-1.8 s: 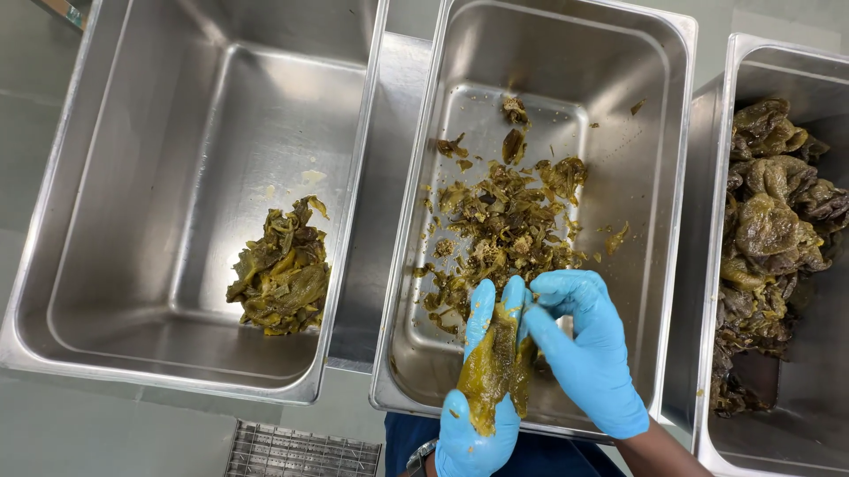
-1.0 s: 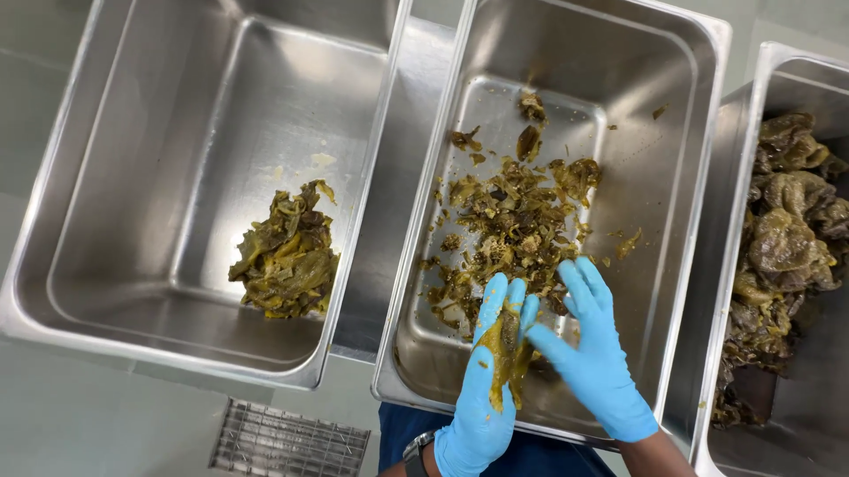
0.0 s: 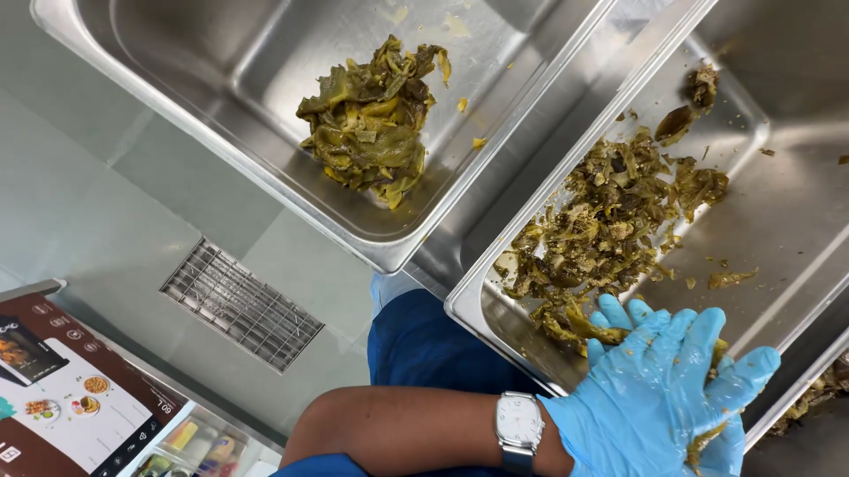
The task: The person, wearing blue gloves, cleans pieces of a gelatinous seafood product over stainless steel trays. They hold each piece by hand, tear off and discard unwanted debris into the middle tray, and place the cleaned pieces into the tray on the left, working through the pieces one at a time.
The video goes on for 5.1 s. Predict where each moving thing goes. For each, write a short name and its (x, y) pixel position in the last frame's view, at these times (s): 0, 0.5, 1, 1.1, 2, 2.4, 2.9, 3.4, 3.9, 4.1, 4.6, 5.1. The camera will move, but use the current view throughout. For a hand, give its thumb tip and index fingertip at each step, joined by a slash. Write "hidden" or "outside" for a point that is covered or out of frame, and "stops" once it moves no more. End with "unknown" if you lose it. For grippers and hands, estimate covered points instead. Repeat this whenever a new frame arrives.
olive-green gelatinous piece: (703, 431) (605, 323) (572, 326) (569, 326) (584, 309) (609, 330) (627, 343) (588, 376) (579, 359) (574, 359) (575, 360) (562, 337)
left hand: (708, 434)/(768, 365) (563, 269)/(650, 249) (551, 269)/(640, 246) (548, 266)/(637, 245) (538, 254)/(625, 241) (557, 285)/(636, 281) (539, 283)/(656, 279) (567, 318)/(622, 325) (595, 358)/(605, 345) (584, 351)/(594, 348) (567, 344)/(576, 347) (549, 320)/(573, 317)
right hand: (718, 354)/(638, 312) (668, 391)/(641, 332) (615, 388)/(609, 369) (621, 393)/(614, 372) (689, 423)/(681, 391) (565, 395)/(591, 351) (681, 402)/(689, 375) (668, 390)/(669, 367) (625, 391)/(640, 366) (626, 390)/(637, 375) (639, 404)/(653, 405) (665, 392)/(676, 363)

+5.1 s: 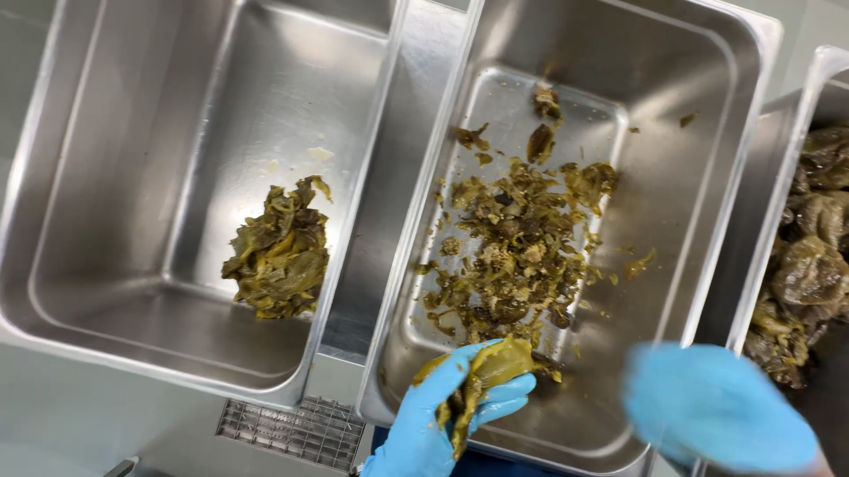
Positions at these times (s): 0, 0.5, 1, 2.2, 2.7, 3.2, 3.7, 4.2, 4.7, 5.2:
olive-green gelatinous piece: (483, 371) (457, 377) (498, 388) (486, 376) (475, 366) (489, 382) (498, 395) (496, 388) (499, 383) (502, 379)
left hand: (458, 362)/(495, 342) (478, 388)/(493, 355) (497, 395)/(523, 381) (487, 364)/(503, 350) (473, 356)/(488, 340) (486, 367)/(508, 357) (502, 381)/(519, 371) (487, 367)/(504, 360) (493, 367)/(508, 354) (493, 361)/(506, 347)
right hand: (586, 399)/(584, 367) (526, 392)/(497, 372) (539, 405)/(556, 382) (570, 439)/(554, 417) (566, 392)/(550, 360) (529, 404)/(529, 393) (547, 435)/(543, 423) (566, 446)/(557, 429) (566, 413)/(549, 364) (558, 420)/(533, 393)

